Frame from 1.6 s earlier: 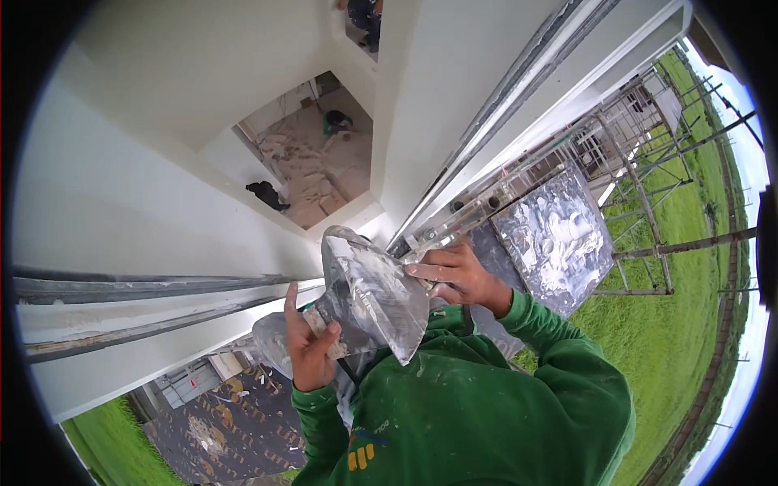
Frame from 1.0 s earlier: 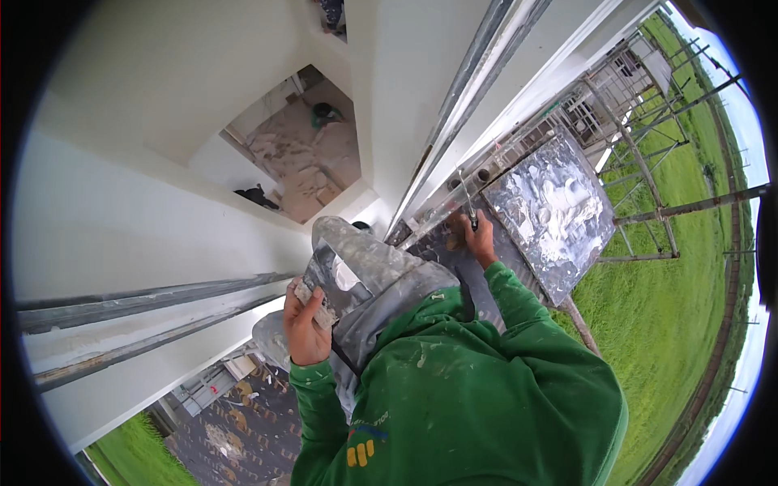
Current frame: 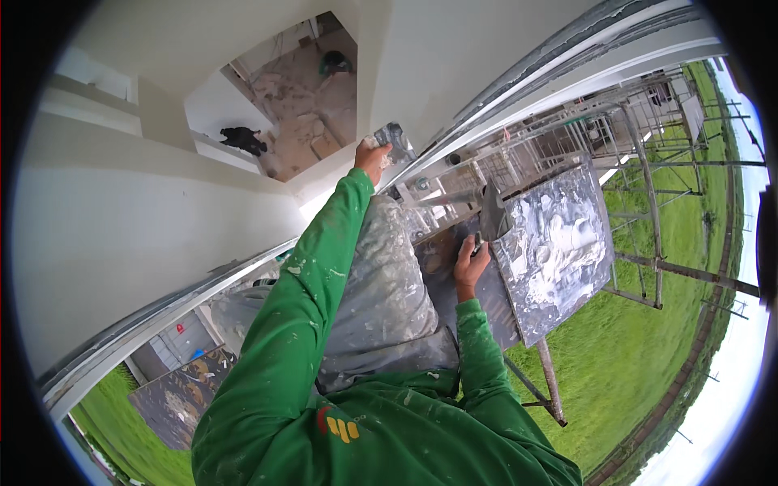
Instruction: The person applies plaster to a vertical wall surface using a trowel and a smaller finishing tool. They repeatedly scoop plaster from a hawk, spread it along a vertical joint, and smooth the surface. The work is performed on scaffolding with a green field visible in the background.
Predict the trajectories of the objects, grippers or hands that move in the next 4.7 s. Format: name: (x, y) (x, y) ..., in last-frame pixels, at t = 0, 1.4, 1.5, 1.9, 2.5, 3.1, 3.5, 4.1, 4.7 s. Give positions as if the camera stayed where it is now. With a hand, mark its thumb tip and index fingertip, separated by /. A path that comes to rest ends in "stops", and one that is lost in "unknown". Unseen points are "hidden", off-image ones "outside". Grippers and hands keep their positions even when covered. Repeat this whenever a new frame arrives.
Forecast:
small rectangular steel scraper: (390, 145) (383, 137) (387, 141) (409, 138) (430, 68) (321, 159) (347, 186) (407, 142) (455, 90)
wide putty knife with black handle: (490, 216) (488, 218) (488, 219) (488, 220) (491, 216) (407, 225) (513, 243) (480, 226) (479, 222)
left hand: (393, 145)/(389, 134) (387, 135)/(386, 126) (391, 140)/(387, 131) (414, 131)/(409, 126) (433, 77)/(430, 71) (299, 197)/(294, 168) (348, 190)/(348, 176) (412, 140)/(407, 133) (450, 106)/(446, 100)
right hand: (470, 237)/(469, 242) (469, 239)/(469, 245) (468, 239)/(468, 245) (467, 239)/(468, 244) (471, 238)/(472, 237) (439, 273)/(415, 266) (499, 271)/(488, 263) (469, 248)/(464, 253) (468, 244)/(465, 249)

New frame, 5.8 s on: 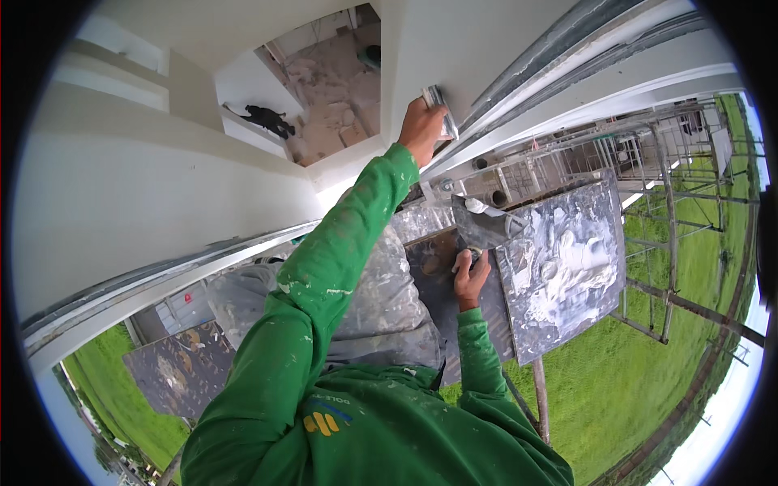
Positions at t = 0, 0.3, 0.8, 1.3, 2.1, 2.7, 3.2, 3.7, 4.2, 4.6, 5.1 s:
small rectangular steel scraper: (439, 113) (462, 62) (246, 142) (336, 183) (419, 132) (437, 39) (342, 266) (151, 228) (274, 303) (273, 339) (371, 342)
wide putty knife with black handle: (483, 226) (488, 223) (396, 239) (517, 240) (487, 233) (490, 229) (411, 276) (393, 301) (386, 328) (427, 259) (364, 207)
left hand: (445, 107)/(447, 104) (454, 59)/(458, 61) (221, 203)/(229, 170) (332, 184)/(336, 171) (429, 127)/(429, 121) (432, 49)/(438, 41) (318, 257)/(327, 231) (133, 292)/(121, 245) (242, 298)/(254, 278) (237, 325)/(251, 317) (349, 319)/(367, 301)
right hand: (464, 250)/(465, 252) (473, 246)/(468, 251) (431, 301)/(396, 273) (496, 272)/(484, 265) (473, 257)/(467, 263) (477, 252)/(467, 258) (441, 289)/(425, 274) (429, 370)/(389, 320) (398, 372)/(376, 355) (433, 297)/(420, 281) (387, 271)/(369, 246)

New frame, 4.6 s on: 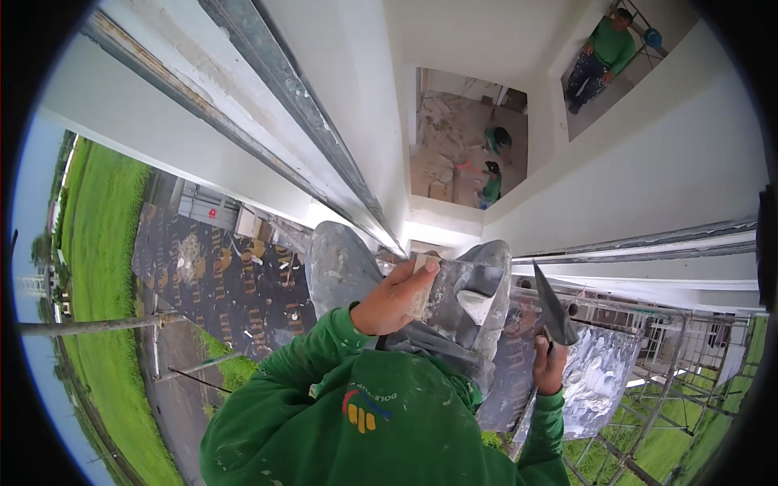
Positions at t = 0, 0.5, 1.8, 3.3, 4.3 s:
small rectangular steel scraper: (455, 299) (500, 343) (576, 349) (586, 424) (592, 313)
wide putty knife with black handle: (553, 311) (533, 260) (516, 313) (488, 289) (539, 279)
left hand: (429, 271)/(446, 273) (506, 318)/(509, 316) (471, 333)/(497, 316) (466, 323)/(472, 302) (509, 326)/(524, 303)
right hand: (541, 337)/(540, 323) (523, 306)/(514, 285) (558, 353)/(579, 330) (585, 423)/(588, 420) (575, 350)/(574, 331)

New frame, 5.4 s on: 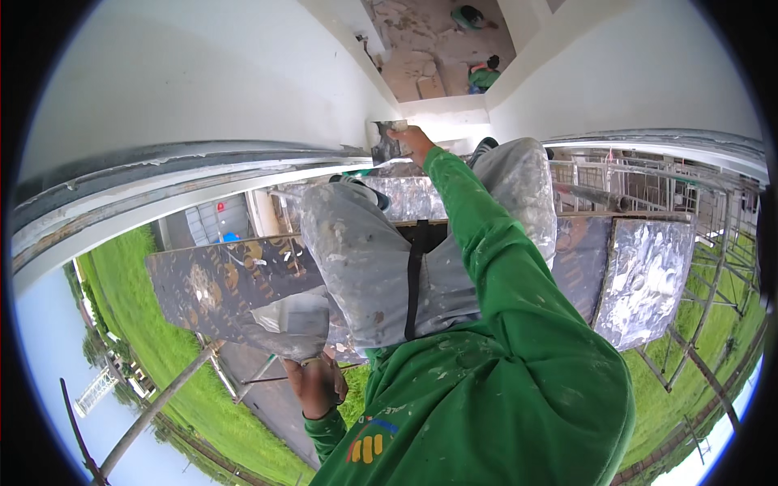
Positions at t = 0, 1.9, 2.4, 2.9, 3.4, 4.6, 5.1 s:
small rectangular steel scraper: (388, 142) (389, 135) (335, 126) (402, 326) (598, 209) (366, 176) (360, 177)
wide putty knife with black handle: (297, 326) (279, 326) (292, 304) (365, 290) (445, 287) (361, 326) (369, 319)
left hand: (311, 365)/(297, 340) (293, 366)/(272, 319) (306, 351)/(288, 302) (353, 344)/(366, 290) (405, 334)/(433, 293) (356, 373)/(357, 320) (363, 367)/(365, 314)
right hand: (388, 135)/(389, 135) (385, 132)/(385, 130) (332, 126)/(331, 129) (438, 337)/(394, 328) (601, 219)/(590, 167) (374, 163)/(368, 166) (366, 164)/(359, 165)

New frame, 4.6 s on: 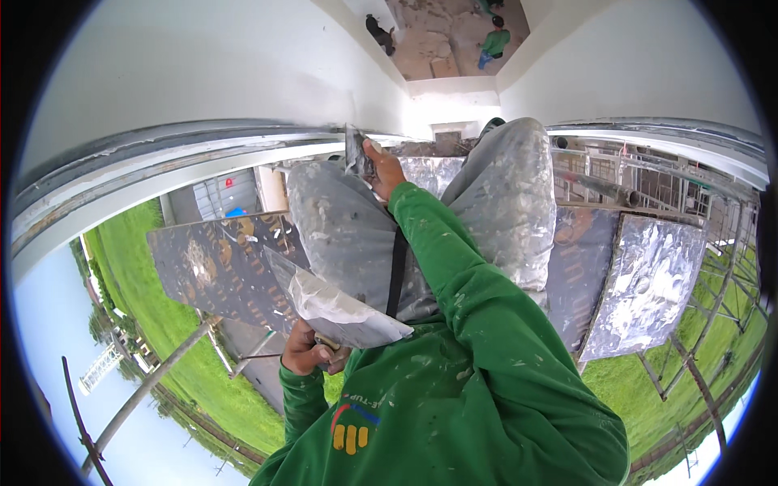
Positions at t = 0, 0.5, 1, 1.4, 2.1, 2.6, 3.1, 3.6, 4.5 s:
small rectangular steel scraper: (359, 153) (352, 154) (372, 140) (411, 231) (416, 162) (380, 117) (330, 112) (391, 108) (342, 244)
wide putty knife with black handle: (333, 310) (342, 302) (343, 301) (344, 234) (249, 229) (322, 249) (331, 241) (320, 243) (287, 251)
left hand: (324, 358)/(330, 303) (331, 352)/(338, 297) (336, 347)/(334, 292) (334, 301)/(348, 246) (281, 285)/(266, 251) (343, 280)/(335, 265) (351, 272)/(347, 260) (338, 279)/(333, 259) (331, 264)/(306, 254)
right hand: (366, 140)/(361, 143) (358, 140)/(352, 142) (380, 132)/(377, 130) (415, 230)/(385, 206) (440, 177)/(422, 153) (377, 107)/(382, 105) (319, 106)/(323, 109) (404, 106)/(397, 102) (380, 110)/(371, 122)

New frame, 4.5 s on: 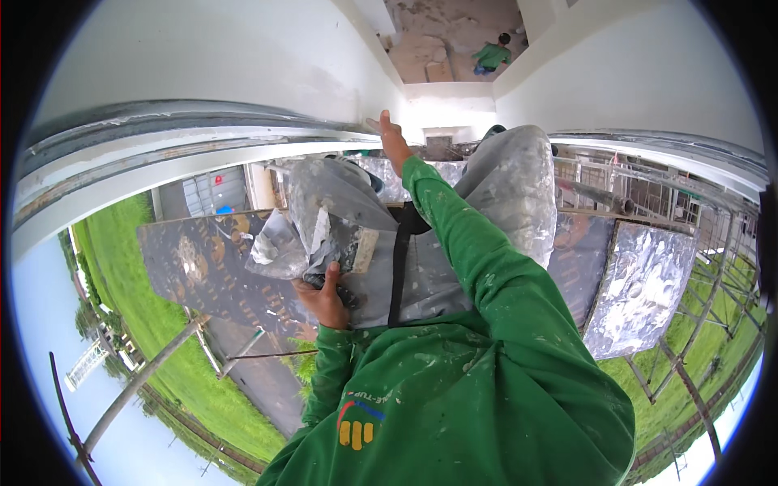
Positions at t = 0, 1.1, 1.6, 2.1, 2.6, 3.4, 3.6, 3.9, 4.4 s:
small rectangular steel scraper: (344, 244) (362, 246) (492, 204) (637, 220) (528, 224) (380, 117) (370, 115) (317, 85) (394, 100)
wide putty knife with black handle: (287, 249) (291, 239) (318, 241) (487, 201) (423, 198) (269, 276) (267, 273) (292, 262) (272, 271)
left hand: (333, 264)/(306, 253) (350, 264)/(313, 247) (343, 280)/(341, 247) (461, 283)/(466, 250) (430, 278)/(415, 265) (308, 321)/(292, 304) (309, 319)/(292, 303) (326, 314)/(306, 286) (310, 319)/(287, 293)
right hand: (385, 110)/(373, 122) (393, 217)/(367, 207) (515, 233)/(499, 217) (619, 255)/(629, 232) (532, 264)/(518, 246) (374, 107)/(380, 110) (365, 104)/(366, 105) (302, 74)/(306, 83) (385, 94)/(391, 97)

